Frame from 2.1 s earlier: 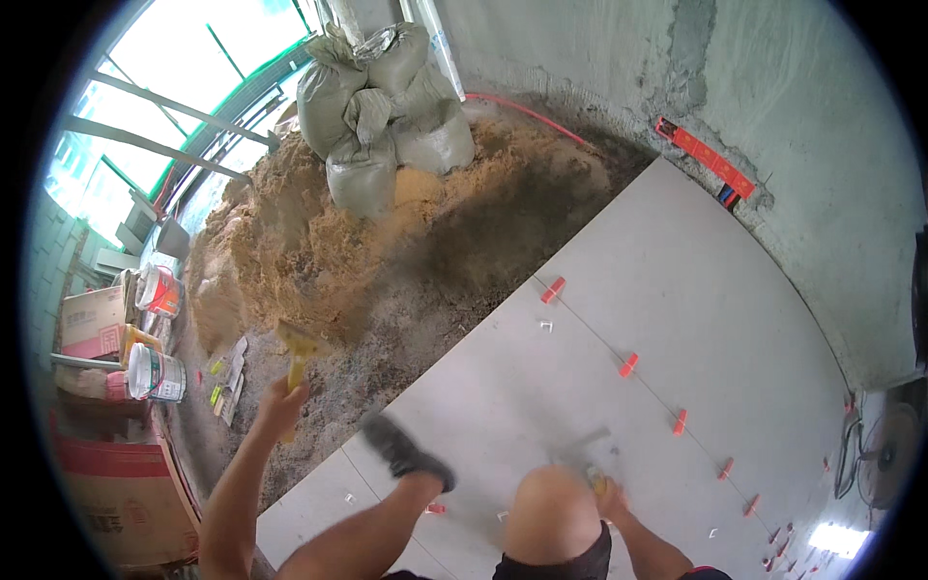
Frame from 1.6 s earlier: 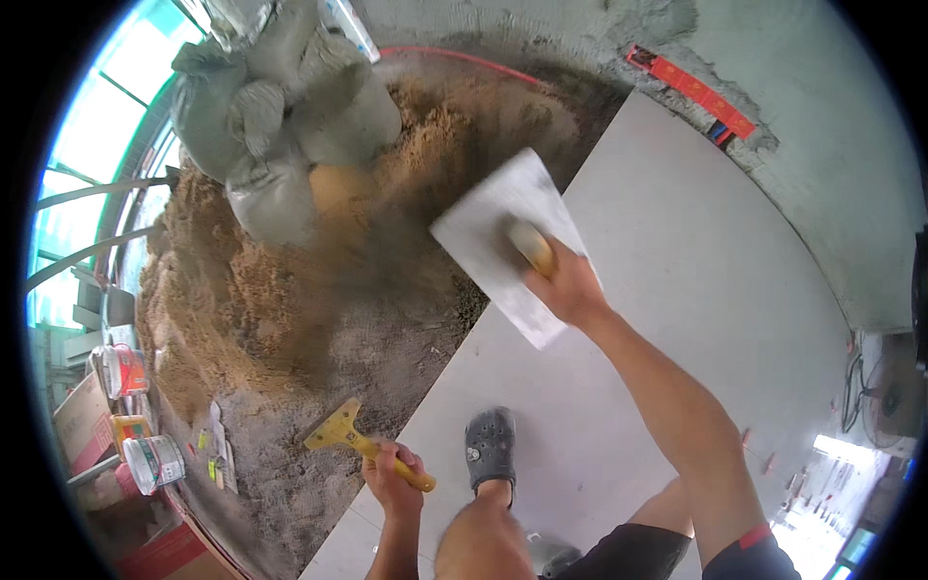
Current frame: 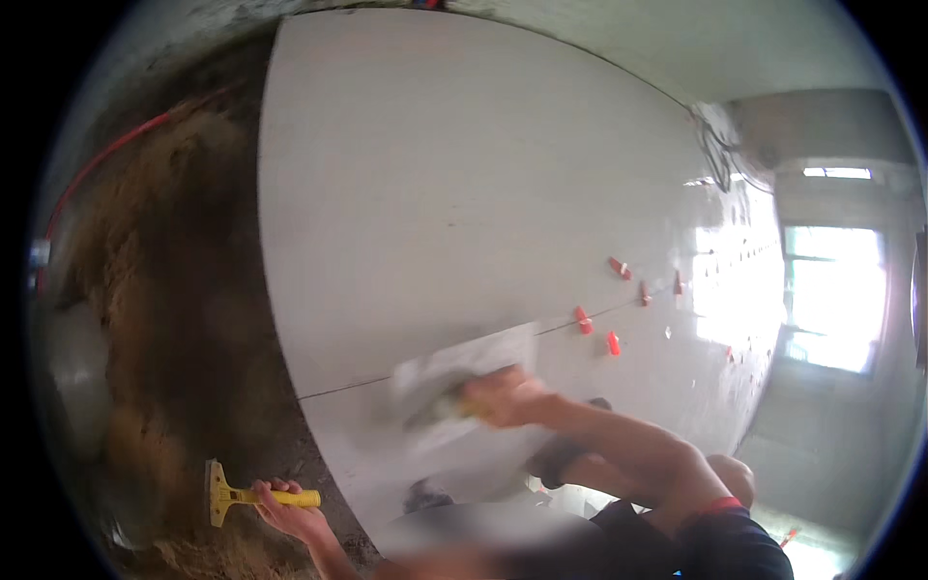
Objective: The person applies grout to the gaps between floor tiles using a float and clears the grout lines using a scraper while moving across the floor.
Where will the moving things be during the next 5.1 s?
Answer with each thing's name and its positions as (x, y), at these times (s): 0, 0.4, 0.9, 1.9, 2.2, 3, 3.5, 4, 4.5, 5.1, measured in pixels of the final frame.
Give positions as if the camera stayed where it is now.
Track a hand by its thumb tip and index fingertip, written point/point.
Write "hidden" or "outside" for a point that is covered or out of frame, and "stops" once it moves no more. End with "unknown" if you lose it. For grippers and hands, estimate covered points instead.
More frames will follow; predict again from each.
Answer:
yellow scraper: (246, 496) (245, 479) (369, 367) (594, 181) (636, 167) (634, 145) (634, 144) (632, 146) stops
grey float with yellow handle: (461, 389) (591, 354) (630, 321) (667, 307) (697, 292) (727, 238) (715, 276) (701, 305) (712, 318) (712, 275)
left hand: (255, 482)/(264, 486) (258, 468)/(265, 470) (276, 483)/(288, 484) (597, 196)/(590, 200) (639, 178)/(635, 182) (634, 154)/(632, 158) (633, 152)/(630, 158) (632, 153)/(629, 160) (637, 159)/(634, 167) (636, 165)/(633, 172)
right hand: (483, 411)/(473, 401) (602, 370)/(595, 358) (639, 337)/(630, 328) (664, 320)/(663, 313) (696, 299)/(697, 296) (727, 255)/(731, 251) (717, 290)/(719, 285) (708, 304)/(702, 307) (715, 311)/(709, 317) (716, 276)/(713, 284)

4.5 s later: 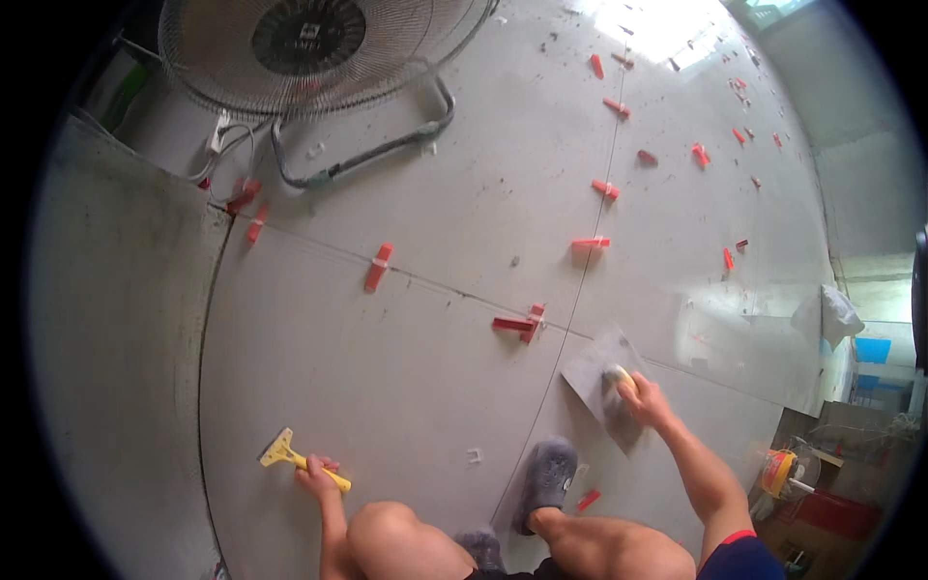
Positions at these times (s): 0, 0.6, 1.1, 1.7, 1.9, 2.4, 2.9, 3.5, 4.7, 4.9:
yellow scraper: (299, 460) (304, 459) (307, 457) (289, 470) (272, 494) (270, 437) (264, 445) (262, 440) (364, 342) (432, 300)
grey float with yellow handle: (616, 389) (539, 373) (485, 356) (574, 313) (556, 320) (561, 315) (461, 314) (366, 273) (598, 358) (598, 358)
left hand: (312, 456)/(322, 460) (319, 456)/(329, 460) (319, 457)/(331, 459) (301, 462)/(307, 460) (288, 479)/(295, 476) (290, 419)/(305, 418) (280, 426)/(287, 408) (279, 422)/(286, 406) (380, 334)/(400, 341) (445, 301)/(455, 320)
right hand: (612, 376)/(616, 377) (551, 377)/(563, 372) (480, 350)/(500, 343) (570, 335)/(562, 306) (553, 330)/(548, 302) (548, 329)/(555, 313) (460, 329)/(476, 316) (399, 289)/(374, 265) (523, 336)/(519, 318) (459, 348)/(452, 355)

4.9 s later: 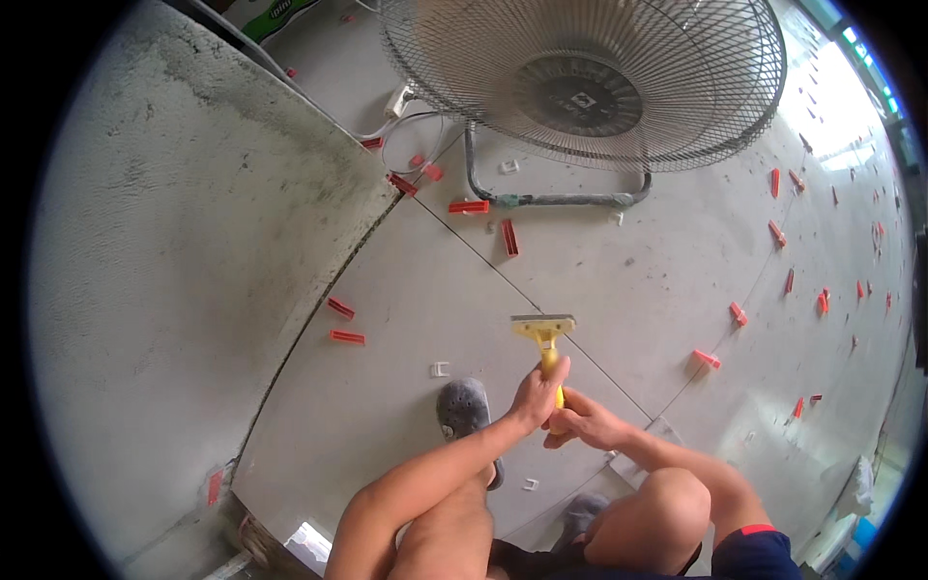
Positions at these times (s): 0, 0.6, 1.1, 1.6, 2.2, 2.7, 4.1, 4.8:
yellow scraper: (548, 354) (527, 346) (575, 362) (586, 332) (590, 333) (583, 327) (504, 390) (507, 387)
grey float with yellow handle: (645, 454) (645, 454) (645, 454) (645, 454) (645, 454) (645, 454) (645, 454) (719, 406)
left hand: (561, 364)/(559, 378) (496, 371)/(490, 360) (474, 379)/(473, 375) (494, 421)/(483, 428) (495, 416)/(483, 422) (494, 419)/(483, 425) (520, 415)/(522, 417) (504, 425)/(508, 424)
right hand: (554, 411)/(544, 410) (505, 384)/(489, 385) (578, 399)/(571, 394) (594, 369)/(592, 366) (596, 364)/(597, 355) (594, 349)/(589, 354) (543, 438)/(538, 421) (685, 410)/(691, 408)

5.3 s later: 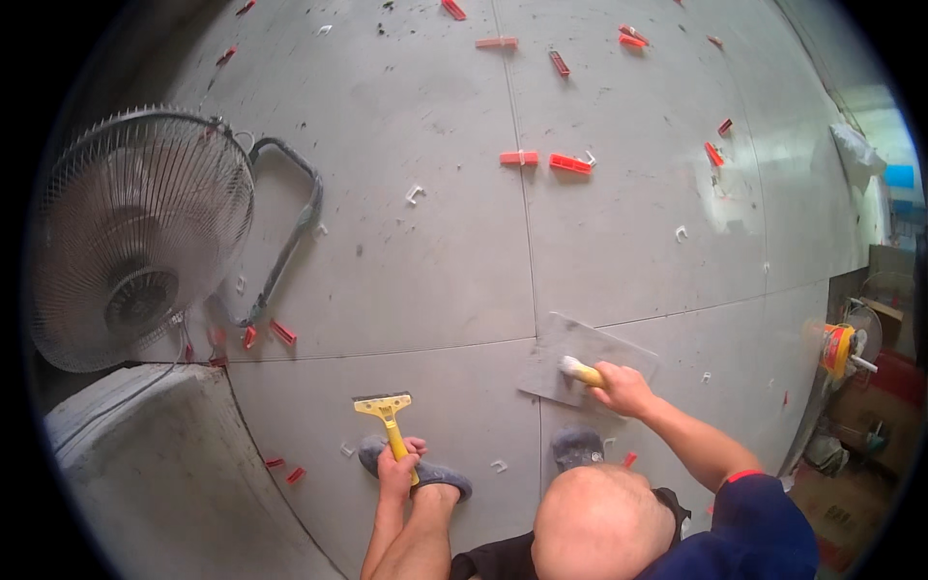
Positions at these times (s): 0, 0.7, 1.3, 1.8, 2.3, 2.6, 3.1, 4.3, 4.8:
yellow scraper: (392, 428) (458, 392) (507, 311) (499, 322) (414, 350) (403, 348) (392, 274) (211, 188) (279, 92)
grey float with yellow handle: (589, 371) (685, 374) (681, 359) (675, 360) (570, 334) (534, 287) (527, 232) (577, 173) (490, 21)
left hand: (414, 457)/(413, 449) (458, 421)/(442, 405) (514, 348)/(493, 348) (507, 362)/(495, 369) (430, 363)/(436, 369) (423, 366)/(429, 369) (420, 287)/(417, 290) (257, 213)/(254, 218) (324, 93)/(327, 102)
right hand: (594, 385)/(601, 368) (693, 363)/(693, 368) (692, 360)/(696, 361) (684, 357)/(686, 360) (582, 349)/(589, 330) (538, 277)/(547, 269) (525, 213)/(533, 215) (569, 159)/(573, 170) (484, 6)/(493, 21)

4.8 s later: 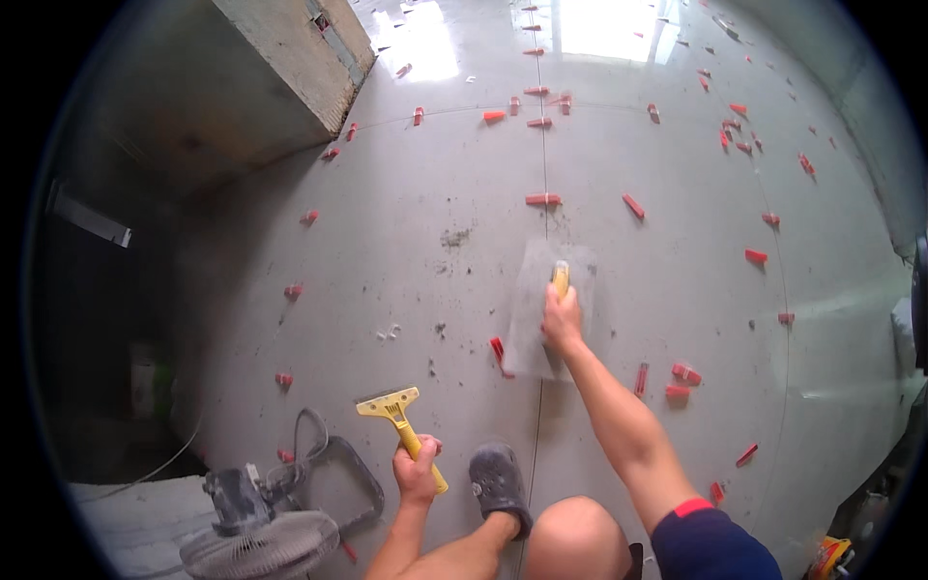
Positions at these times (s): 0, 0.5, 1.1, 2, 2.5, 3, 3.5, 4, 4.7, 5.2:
yellow scraper: (405, 429) (428, 311) (381, 313) (392, 224) (387, 243) (382, 222) (385, 224) (378, 230) (390, 222) (379, 186)
grey float with yellow handle: (555, 307) (606, 225) (734, 444) (731, 225) (585, 222) (552, 158) (564, 163) (561, 104) (615, 153) (663, 154)
left hand: (431, 442)/(433, 445) (438, 313)/(445, 318) (396, 312)/(400, 319) (403, 236)/(401, 239) (400, 240)/(406, 254) (387, 219)/(403, 230) (390, 218)/(404, 231) (389, 222)/(402, 237) (393, 210)/(404, 222) (388, 186)/(396, 199)
right hand: (550, 304)/(557, 313) (605, 204)/(609, 220) (741, 441)/(744, 441) (725, 218)/(729, 224) (577, 221)/(588, 230) (546, 152)/(557, 161) (560, 156)/(570, 165) (565, 91)/(572, 103) (625, 145)/(632, 152) (655, 145)/(664, 161)

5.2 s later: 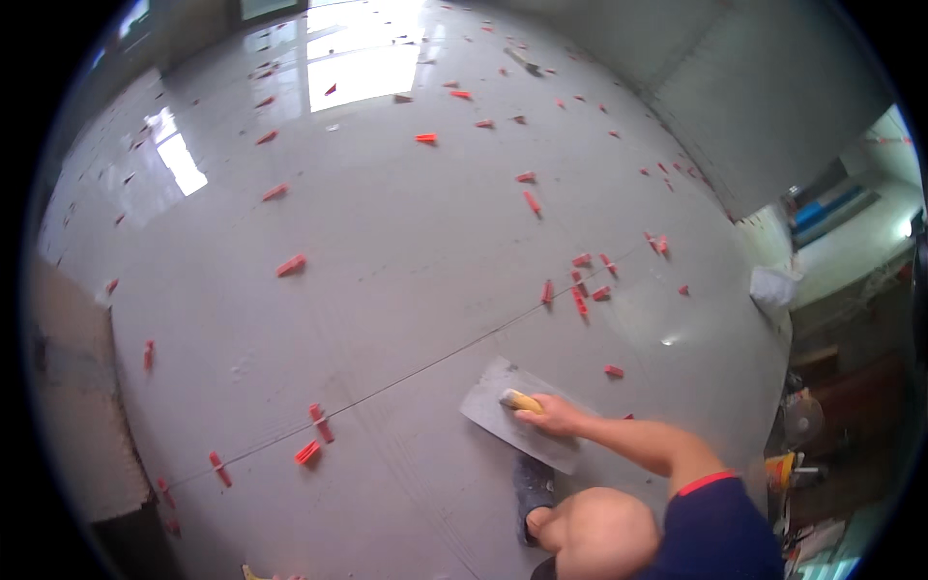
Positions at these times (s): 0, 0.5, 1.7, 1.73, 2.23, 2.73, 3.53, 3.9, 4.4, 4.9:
yellow scraper: (254, 573) hidden hidden hidden hidden (437, 321) (472, 320) (481, 315) (437, 412) (528, 371)
grey float with yellow handle: (525, 415) (585, 335) (587, 343) (587, 346) (598, 338) (625, 330) (628, 330) (576, 267) (559, 385) (580, 368)
left hand: (260, 570)/(276, 572) outside (241, 532)/(243, 536) (240, 540)/(240, 543) (265, 531)/(265, 540) (449, 328)/(456, 344) (487, 325)/(488, 335) (495, 320)/(499, 332) (453, 407)/(459, 412) (542, 376)/(543, 371)
right hand: (516, 417)/(525, 412) (574, 322)/(576, 328) (584, 329)/(588, 334) (586, 338)/(590, 342) (601, 320)/(605, 323) (626, 335)/(633, 321) (628, 311)/(628, 303) (580, 269)/(581, 255) (552, 404)/(547, 386) (563, 400)/(552, 387)

